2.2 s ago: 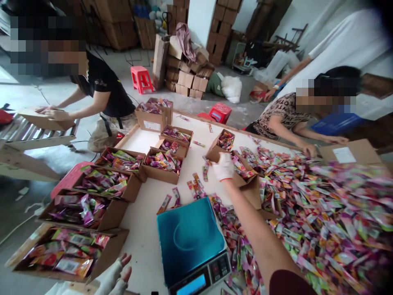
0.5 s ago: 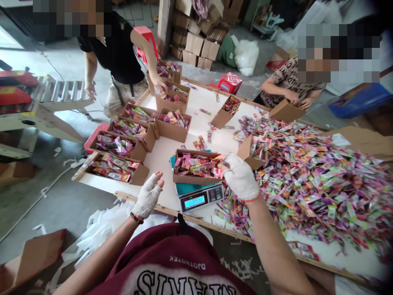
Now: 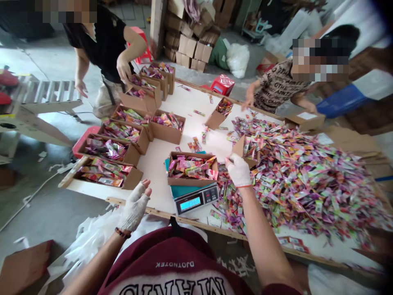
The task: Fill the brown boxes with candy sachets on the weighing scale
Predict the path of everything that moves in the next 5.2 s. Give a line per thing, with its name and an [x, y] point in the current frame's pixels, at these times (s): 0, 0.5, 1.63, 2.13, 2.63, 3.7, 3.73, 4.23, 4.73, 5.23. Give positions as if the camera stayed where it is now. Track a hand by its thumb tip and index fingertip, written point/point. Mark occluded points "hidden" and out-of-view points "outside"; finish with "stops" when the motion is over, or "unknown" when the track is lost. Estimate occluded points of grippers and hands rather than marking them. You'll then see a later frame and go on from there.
brown cardboard box of candy sachets: [193, 169] [193, 169] [196, 110] [178, 112] stops
brown cardboard box of candy sachets: [219, 113] [219, 113] [219, 113] [219, 113] [220, 125] [194, 167] stops
left hand: [152, 189]/[150, 182] [168, 182]/[168, 169] unknown
right hand: [223, 163]/[222, 162] [223, 201]/[221, 202] [191, 113]/[194, 110] [211, 108]/[215, 108] [228, 135]/[227, 134] [214, 163]/[216, 155] [212, 163]/[214, 154] [211, 162]/[211, 161] [256, 200]/[255, 196] [228, 176]/[228, 167]

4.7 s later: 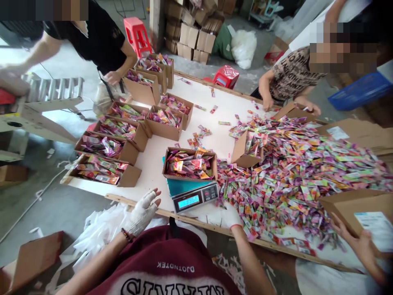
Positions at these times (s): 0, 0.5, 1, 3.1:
left hand: [160, 200]/[160, 194] [141, 200]/[141, 193] [103, 172]/[108, 176] [110, 167]/[109, 168]
right hand: [256, 203]/[256, 198] [224, 176]/[224, 167] [230, 183]/[228, 176] [212, 171]/[206, 175]

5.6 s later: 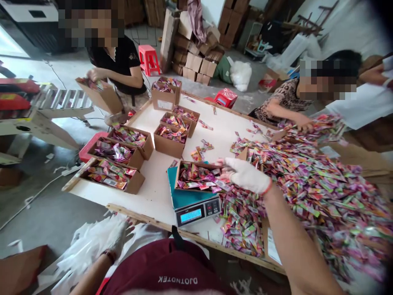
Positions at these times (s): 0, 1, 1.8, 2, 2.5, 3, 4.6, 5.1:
brown cardboard box of candy sachets: [201, 177] [201, 177] [201, 177] [201, 177] [201, 177] [200, 176] hidden [115, 166]
brown cardboard box of candy sachets: [112, 176] [112, 176] [118, 166] [121, 154] [124, 147] stops
brown cardboard box of candy sachets: hidden hidden [288, 249] [288, 249] [288, 249] [288, 249] [232, 182] [203, 179]
left hand: [130, 218]/[131, 218] [174, 187]/[174, 181] [125, 168]/[117, 173] [129, 155]/[121, 160] [138, 180]/[138, 184] [161, 187]/[161, 180] unknown

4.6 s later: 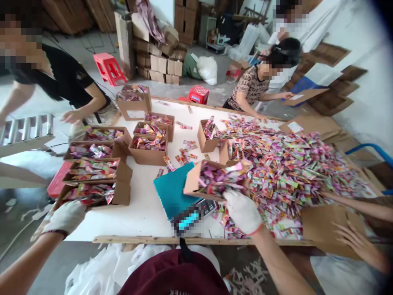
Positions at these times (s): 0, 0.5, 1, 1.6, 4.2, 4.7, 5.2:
brown cardboard box of candy sachets: hidden [89, 198] [89, 198] [89, 198] [89, 198] [94, 191] [93, 181]
brown cardboard box of candy sachets: [97, 170] [97, 170] [97, 170] [97, 170] [97, 170] [98, 167] [102, 157]
brown cardboard box of candy sachets: [216, 180] [188, 186] [184, 168] [183, 167] [185, 174] stops
right hand: [227, 200]/[223, 197] [200, 195]/[196, 196] [194, 179]/[191, 178] [201, 187]/[198, 183] [254, 177]/[255, 179] [217, 170]/[214, 169] [205, 196]/[210, 192]

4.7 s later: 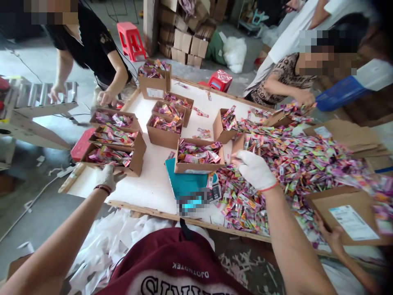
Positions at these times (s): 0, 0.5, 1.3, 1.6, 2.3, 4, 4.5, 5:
brown cardboard box of candy sachets: [113, 158] [124, 128] stops
brown cardboard box of candy sachets: [117, 138] [121, 129] stops
brown cardboard box of candy sachets: [200, 156] [200, 156] [200, 156] [200, 156] [200, 156] hidden hidden [109, 145]
brown cardboard box of candy sachets: hidden hidden hidden hidden [302, 228] hidden hidden [272, 197]
left hand: [114, 160]/[112, 164] [138, 151]/[141, 161] [222, 139]/[216, 141] [289, 162]/[284, 157] [185, 148]/[179, 140] unknown
right hand: [234, 159]/[230, 157] [214, 183]/[218, 180] [221, 229]/[221, 222] [220, 228]/[221, 222] [223, 214]/[223, 211] unknown

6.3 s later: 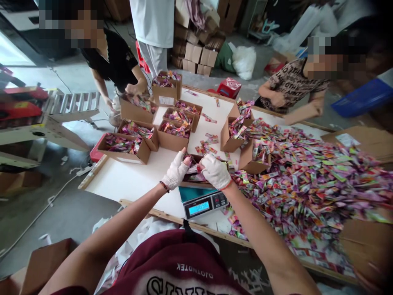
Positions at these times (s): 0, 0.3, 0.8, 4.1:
brown cardboard box of candy sachets: [201, 170] [202, 170] [210, 170] [210, 170]
handful of pink candy sachets: [198, 166] [228, 167] hidden hidden
left hand: [189, 158]/[185, 148] [183, 156]/[182, 148] [150, 178]/[150, 176] [152, 191]/[151, 190]
right hand: [199, 164]/[200, 165] [243, 155]/[241, 159] [266, 179]/[272, 167] [200, 168]/[198, 166]

